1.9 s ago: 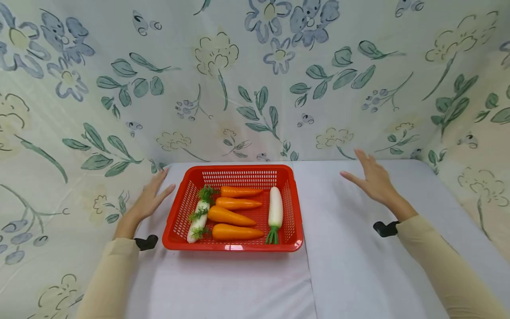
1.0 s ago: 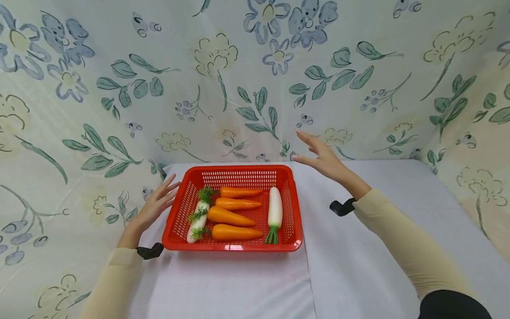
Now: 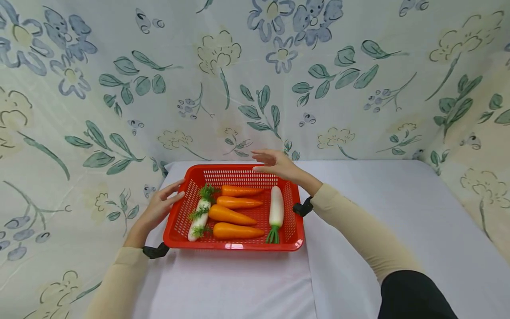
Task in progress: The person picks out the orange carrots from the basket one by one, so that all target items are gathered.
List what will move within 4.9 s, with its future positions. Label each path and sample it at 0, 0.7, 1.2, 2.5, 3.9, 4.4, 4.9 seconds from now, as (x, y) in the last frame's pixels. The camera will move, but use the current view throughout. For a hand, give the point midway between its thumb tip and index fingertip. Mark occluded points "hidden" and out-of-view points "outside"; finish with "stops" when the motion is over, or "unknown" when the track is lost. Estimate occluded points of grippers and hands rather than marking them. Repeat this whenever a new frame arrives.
orange carrot: (241, 191) (241, 191) (241, 191) (238, 191) (294, 155) (325, 166) (340, 177)
right hand: (257, 160) (238, 176) (234, 184) (235, 191) (294, 153) (325, 164) (340, 175)

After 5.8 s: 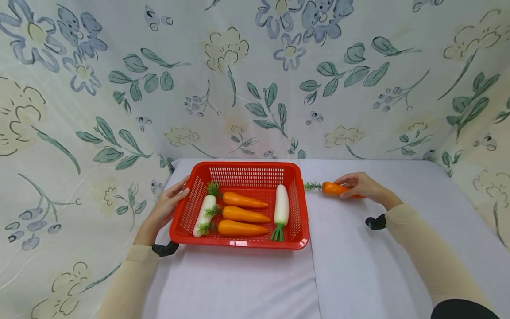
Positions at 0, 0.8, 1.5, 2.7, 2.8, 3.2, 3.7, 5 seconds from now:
right hand: (341, 190) (342, 189) (324, 156) (251, 163) (247, 166) (239, 178) (234, 193) (233, 190)

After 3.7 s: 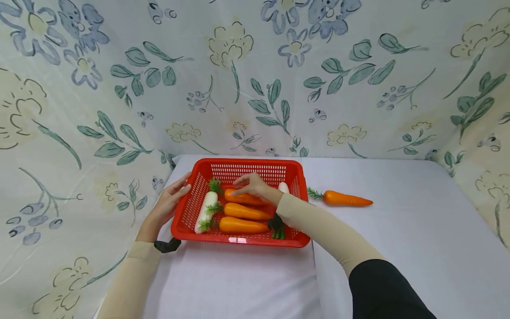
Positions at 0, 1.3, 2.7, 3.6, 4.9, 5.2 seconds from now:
orange carrot: (245, 198) (242, 191) (314, 181) (358, 205) (350, 219) (352, 216)
right hand: (236, 191) (235, 188) (306, 179) (350, 201) (341, 215) (341, 210)

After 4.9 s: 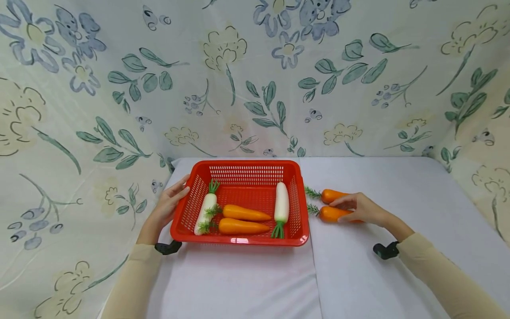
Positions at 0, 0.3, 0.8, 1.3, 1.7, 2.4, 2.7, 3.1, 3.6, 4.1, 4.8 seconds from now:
orange carrot: (245, 214) (245, 214) (245, 214) (245, 214) (245, 214) (245, 214) (245, 214) (245, 214) (245, 214) (245, 214) (243, 201)
right hand: (338, 214) (338, 208) (327, 178) (285, 163) (258, 169) (241, 192) (239, 197) (236, 205) (237, 211) (238, 212) (239, 198)

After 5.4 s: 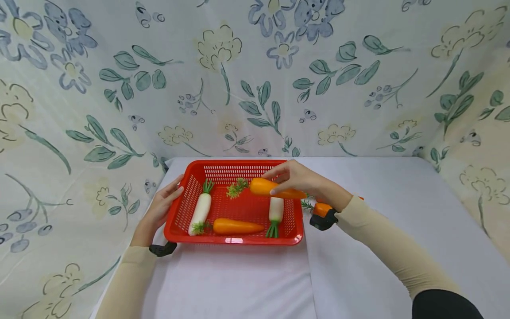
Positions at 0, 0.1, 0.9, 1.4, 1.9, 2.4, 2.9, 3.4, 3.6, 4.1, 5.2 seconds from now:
orange carrot: (276, 189) (283, 190) (334, 207) (348, 222) (344, 232) (341, 233) stops
right hand: (269, 186) (277, 187) (328, 203) (344, 220) (340, 229) (338, 231) (340, 221) (331, 195) (319, 186) (274, 176) (227, 203)

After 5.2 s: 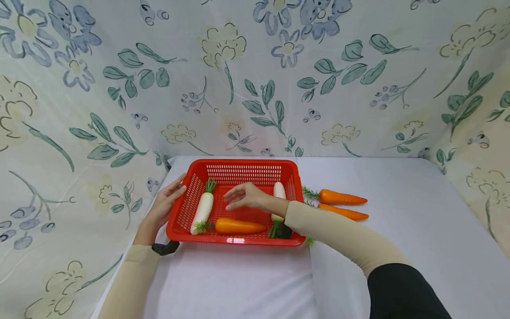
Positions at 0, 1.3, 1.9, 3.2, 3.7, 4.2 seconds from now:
orange carrot: (238, 227) (239, 226) (235, 221) (304, 208) (341, 226) (354, 248)
right hand: (230, 203) (233, 225) (230, 220) (297, 205) (338, 223) (351, 245)

